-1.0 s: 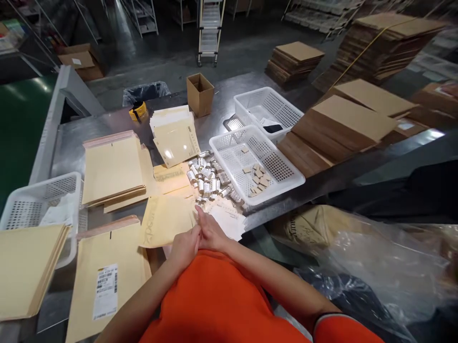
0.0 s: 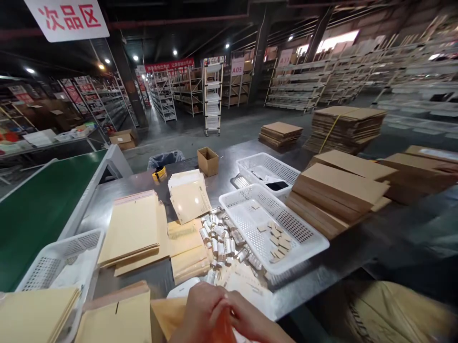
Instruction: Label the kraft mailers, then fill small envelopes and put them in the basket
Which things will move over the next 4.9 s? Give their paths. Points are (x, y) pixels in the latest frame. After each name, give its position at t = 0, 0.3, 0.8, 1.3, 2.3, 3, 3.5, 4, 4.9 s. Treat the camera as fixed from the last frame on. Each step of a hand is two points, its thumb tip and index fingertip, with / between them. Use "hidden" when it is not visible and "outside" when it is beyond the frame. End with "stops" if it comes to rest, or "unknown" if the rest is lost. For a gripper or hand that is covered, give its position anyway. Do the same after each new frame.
small yellow padded envelope: (182, 321) (191, 285) (204, 302) (197, 296) (181, 295) (193, 295) (247, 200) (240, 206) (240, 206)
printed paper card: hidden hidden hidden hidden hidden hidden (244, 293) (247, 304) (225, 296)
left hand: (224, 297)/(227, 304) (206, 288)/(214, 294) (185, 277)/(189, 278) (189, 278)/(194, 280) (158, 266)/(161, 262) (167, 265)/(171, 267) unknown
right hand: (217, 308)/(217, 314) (220, 297)/(212, 279) (234, 279)/(227, 272) (219, 275)/(215, 280) (231, 279)/(222, 271) (226, 297)/(228, 285) (251, 230)/(250, 231) (260, 309)/(269, 310) (245, 285)/(247, 289)

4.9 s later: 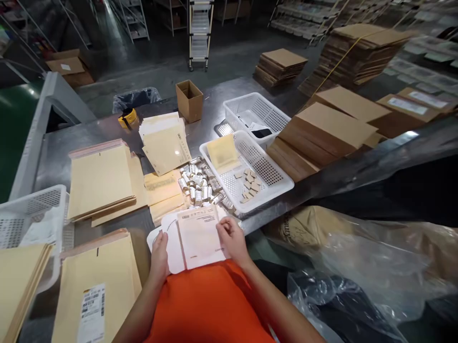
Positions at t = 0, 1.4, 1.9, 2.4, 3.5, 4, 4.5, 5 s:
small yellow padded envelope: hidden hidden hidden (164, 192) (151, 244) (152, 230) (154, 243) (159, 245)
printed paper card: (200, 237) (182, 223) (183, 229) (199, 214) (190, 235) (180, 241) (180, 245) hidden
right hand: (219, 225)/(221, 227) (190, 228)/(190, 229) (194, 228)/(194, 230) (203, 229)/(208, 225) (200, 254)/(200, 242) (195, 254)/(195, 256) (196, 258)/(195, 259) (186, 253)/(185, 253)

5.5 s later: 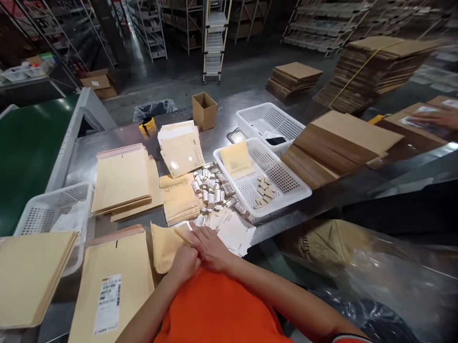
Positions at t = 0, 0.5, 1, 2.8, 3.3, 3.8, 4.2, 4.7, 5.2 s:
small yellow padded envelope: (170, 246) (176, 245) (171, 243) (243, 168) stops
white rounded card: hidden hidden hidden (183, 247) (188, 249) (194, 251) (187, 249) stops
printed paper card: hidden hidden hidden (228, 232) (224, 228) (196, 232) (188, 234) (191, 235) (190, 231)
left hand: (197, 256)/(200, 256) (193, 224)/(196, 231) (209, 236)/(211, 243) (174, 246)/(168, 244) unknown
right hand: (198, 256)/(185, 233) (204, 259)/(182, 242) (211, 250)/(205, 248) (241, 210)/(237, 210) (237, 229)/(236, 220) (207, 229)/(213, 235) (250, 199)/(249, 200) (249, 191)/(250, 193) (201, 233)/(199, 229)

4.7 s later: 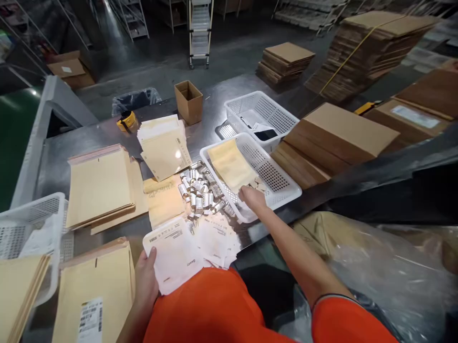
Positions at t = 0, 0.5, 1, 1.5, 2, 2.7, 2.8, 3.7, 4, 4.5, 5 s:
small yellow padded envelope: hidden hidden hidden (165, 202) (165, 202) (156, 198) (143, 206) (153, 245) (150, 260) (161, 242) (163, 274)
printed paper card: (174, 252) (171, 250) (178, 241) (196, 230) (202, 242) (203, 239) (204, 238) (178, 261) hidden hidden hidden
small tan packet: hidden (180, 247) (188, 239) hidden hidden hidden hidden hidden hidden hidden hidden
left hand: (158, 245)/(156, 242) (160, 244)/(160, 242) (175, 247)/(175, 251) (172, 230)/(178, 230) (165, 221)/(168, 219) (143, 204)/(144, 209) (126, 213)/(125, 220) (166, 255)/(170, 256) (163, 249)/(169, 248) (177, 259)/(185, 256) (165, 247)/(168, 242)
right hand: (237, 193)/(238, 195) (186, 246)/(183, 242) (189, 242)/(191, 242) (199, 246)/(205, 236) (204, 261)/(210, 254) (204, 256)/(212, 250) (207, 255)/(214, 249) (185, 266)/(191, 263) (181, 265)/(181, 264) (182, 257)/(180, 243) (192, 281)/(164, 258)

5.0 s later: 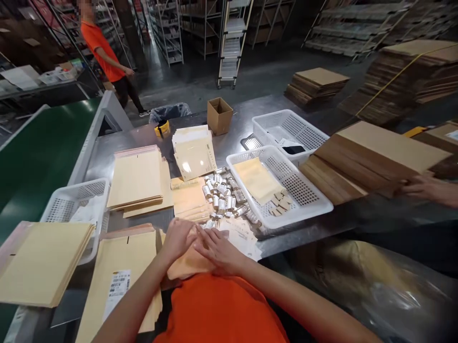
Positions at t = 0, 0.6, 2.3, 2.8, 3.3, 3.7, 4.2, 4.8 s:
small yellow padded envelope: (188, 260) (183, 253) (262, 181) stops
white rounded card: hidden hidden (189, 250) (198, 252) (210, 255) (202, 252) stops
printed paper card: hidden hidden (231, 238) (229, 237) (212, 242) (201, 241) (200, 240) (200, 236)
left hand: (193, 234)/(196, 231) (208, 234)/(209, 241) (184, 251)/(171, 250) unknown
right hand: (213, 275)/(190, 245) (219, 248)/(210, 242) (243, 225)/(245, 217) (244, 232)/(241, 232) (221, 223)/(217, 226) (271, 202)/(270, 204) unknown

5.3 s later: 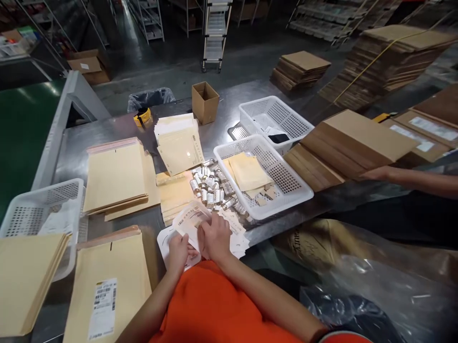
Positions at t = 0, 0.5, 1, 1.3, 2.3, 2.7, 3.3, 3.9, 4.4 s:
small yellow padded envelope: hidden (175, 195) (178, 198) (176, 193) (163, 241) (168, 239) (176, 222) (166, 235) (171, 250)
printed paper card: (193, 224) (198, 218) (210, 232) (206, 230) (193, 245) hidden hidden hidden hidden
right hand: (204, 224)/(202, 228) (199, 237)/(206, 225) (211, 251)/(218, 245) (208, 251)/(215, 242) (204, 257)/(203, 254) (201, 253)/(199, 254) unknown

